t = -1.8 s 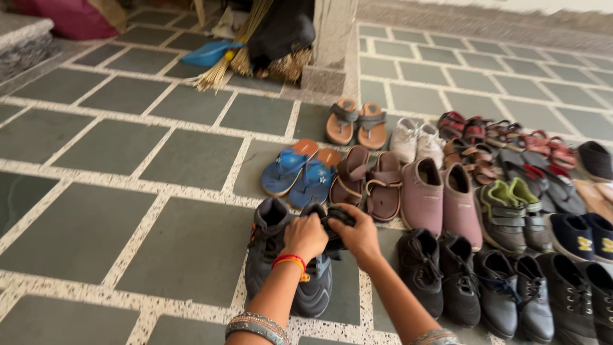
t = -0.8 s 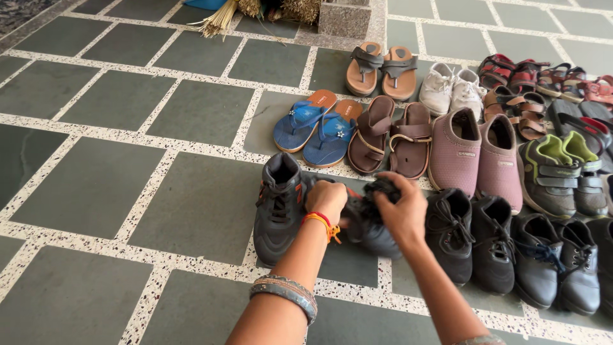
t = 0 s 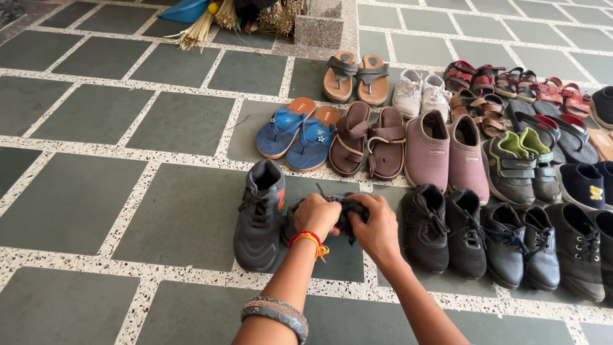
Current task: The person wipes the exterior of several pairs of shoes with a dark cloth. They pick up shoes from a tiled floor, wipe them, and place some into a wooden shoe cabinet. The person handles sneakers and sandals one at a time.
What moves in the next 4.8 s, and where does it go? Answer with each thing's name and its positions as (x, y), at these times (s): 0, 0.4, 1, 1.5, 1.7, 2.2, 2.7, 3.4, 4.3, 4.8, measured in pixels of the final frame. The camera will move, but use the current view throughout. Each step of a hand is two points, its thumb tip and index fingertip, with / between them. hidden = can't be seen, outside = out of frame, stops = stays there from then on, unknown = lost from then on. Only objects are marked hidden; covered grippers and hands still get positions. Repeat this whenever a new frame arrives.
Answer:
dark wiping cloth: (352, 211) (352, 211) (348, 206) (352, 205) (371, 202) (367, 201) (363, 199) (329, 205) (344, 205) (350, 201)
left hand: (334, 206)/(334, 215) (333, 219)/(334, 219) (339, 234)/(335, 229) stops
right hand: (355, 214)/(355, 198) (356, 209)/(354, 194) (351, 210)/(349, 194) (359, 210)/(353, 192) (373, 207)/(370, 191) (371, 208)/(369, 190) (372, 205)/(365, 188) (332, 210)/(324, 194) (351, 211)/(341, 196) (360, 208)/(348, 192)

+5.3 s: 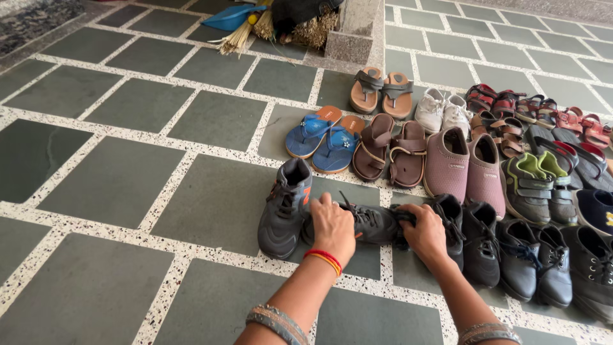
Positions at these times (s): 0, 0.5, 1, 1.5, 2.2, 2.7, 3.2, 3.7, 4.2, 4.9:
dark grey sneaker with orange logo: (364, 225) (348, 225) (347, 224) (350, 224) (359, 222) (361, 225) (361, 221) (359, 219) (358, 211) (356, 217)
dark wiping cloth: (403, 218) (353, 205) (377, 195) (382, 190) (380, 203) (393, 197) (381, 197) (370, 218) (366, 231) (378, 222)
left hand: (344, 227)/(339, 225) (339, 210)/(334, 219) (338, 213)/(331, 222) (341, 215)/(334, 224) (354, 221)/(344, 229) (357, 229)/(349, 234) (353, 215)/(343, 234) (352, 216)/(344, 231) (344, 214)/(341, 226) (363, 209)/(359, 225)
right hand: (402, 222)/(400, 209) (363, 216)/(359, 197) (378, 202)/(383, 187) (388, 196)/(390, 182) (382, 208)/(383, 195) (396, 203)/(399, 187) (384, 202)/(383, 187) (378, 225)/(374, 208) (371, 240)/(367, 222) (377, 224)/(379, 207)

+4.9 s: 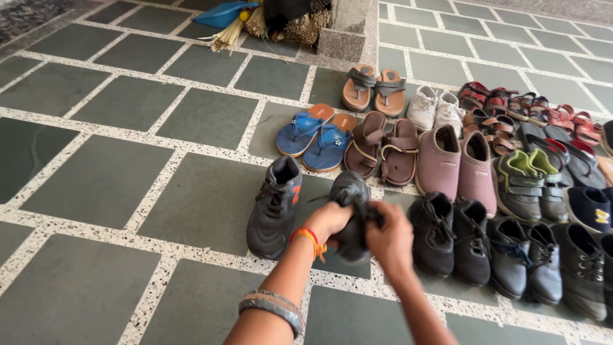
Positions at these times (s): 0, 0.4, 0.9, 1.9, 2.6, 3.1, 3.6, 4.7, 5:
dark grey sneaker with orange logo: (351, 213) (351, 222) (342, 198) (337, 194) (336, 197) (334, 195) (335, 194) (336, 198) (331, 191)
dark wiping cloth: (373, 217) (379, 215) (374, 224) (369, 224) (375, 212) (375, 207) (370, 209) (373, 226) (355, 197)
left hand: (358, 204)/(354, 220) (370, 200)/(359, 203) (346, 232)/(351, 221) (345, 227)/(348, 224) (350, 225)/(354, 221) (348, 227)/(351, 221) (349, 233)/(349, 226) stops
right hand: (372, 218)/(373, 201) (372, 219)/(382, 204) (370, 229)/(376, 218) (368, 228)/(375, 217) (375, 221)/(379, 211) (376, 215)/(387, 204) (373, 215)/(376, 208) (373, 230)/(382, 219) (358, 200)/(365, 184)

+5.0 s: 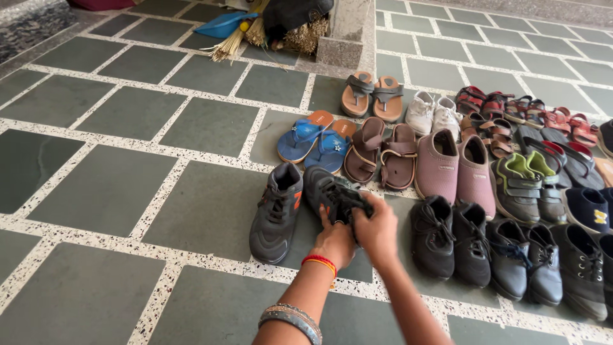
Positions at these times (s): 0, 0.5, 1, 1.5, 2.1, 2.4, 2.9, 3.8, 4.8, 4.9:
dark grey sneaker with orange logo: (331, 199) (337, 211) (371, 202) (340, 221) (345, 214) (342, 193) (337, 198) (314, 178) (329, 185) (328, 198)
dark wiping cloth: (354, 204) (371, 244) (394, 178) (366, 190) (366, 176) (361, 168) (351, 168) (315, 183) (334, 182) (338, 183)
left hand: (349, 243)/(348, 234) (346, 241)/(347, 233) (377, 190)/(369, 185) (350, 165)/(356, 175) (349, 169)/(359, 179) (344, 173)/(352, 178) (332, 181)/(336, 184) (306, 164)/(312, 169) (328, 172)/(334, 175) (329, 177)/(332, 180)
right hand: (358, 207)/(364, 192) (375, 248)/(382, 236) (403, 189)/(402, 165) (355, 205)/(363, 189) (362, 186)/(366, 172) (363, 165)/(364, 157) (349, 164)/(350, 158) (310, 189)/(309, 178) (330, 192)/(332, 182) (340, 182)/(340, 171)

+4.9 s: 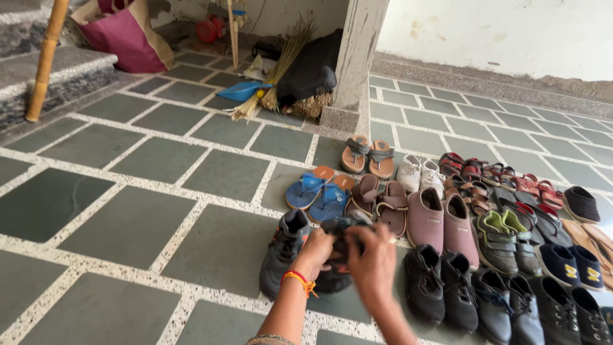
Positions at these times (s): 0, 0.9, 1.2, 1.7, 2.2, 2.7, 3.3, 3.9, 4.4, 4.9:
dark grey sneaker with orange logo: (335, 253) (337, 244) (338, 257) (325, 247) (317, 241) (317, 244) (311, 236) (323, 244) (332, 251) (331, 249)
dark wiping cloth: (349, 240) (341, 242) (352, 228) (348, 253) (335, 264) (341, 272) (329, 260) (356, 252) (363, 256) (358, 264)
left hand: (337, 234)/(339, 236) (329, 234)/(334, 233) (341, 237)/(345, 238) (310, 226)/(314, 235) (298, 221)/(302, 231) (293, 222)/(302, 234) (297, 223)/(305, 235) (301, 226)/(309, 241) (316, 233)/(318, 236) (317, 232)/(318, 234)
right hand: (350, 238)/(351, 229) (337, 251)/(338, 242) (357, 220)/(358, 214) (339, 245)/(342, 242) (333, 253)/(338, 250) (340, 266)/(345, 264) (329, 253)/(335, 250) (352, 248)/(354, 247) (357, 244)/(359, 243) (355, 264)/(361, 261)

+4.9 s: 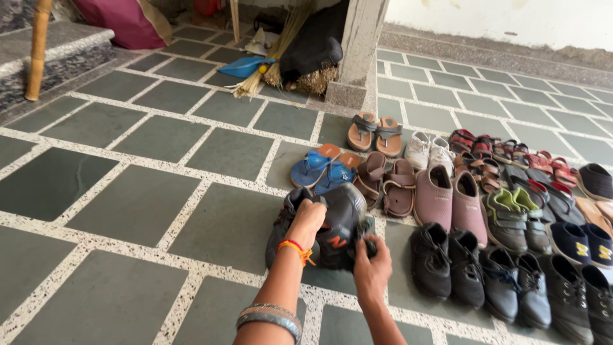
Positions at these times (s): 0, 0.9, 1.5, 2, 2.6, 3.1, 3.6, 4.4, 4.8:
dark grey sneaker with orange logo: (338, 225) (326, 231) (325, 230) (321, 236) (319, 233) (320, 236) (320, 237) (319, 228) (318, 229)
dark wiping cloth: (365, 240) (358, 200) (344, 216) (349, 210) (346, 209) (350, 210) (348, 221) (345, 232) (343, 236)
left hand: (323, 208)/(325, 211) (341, 191)/(311, 195) (333, 191)/(322, 192) (334, 195)/(319, 194) (331, 194)/(322, 196) (334, 197)/(322, 197) stops
right hand: (362, 239)/(368, 236) (360, 200)/(360, 194) (348, 206)/(349, 198) (341, 208)/(346, 202) (337, 207)/(341, 204) (339, 208)/(341, 205) (338, 212)/(341, 209) (337, 228)/(343, 226) (339, 227)/(341, 223)

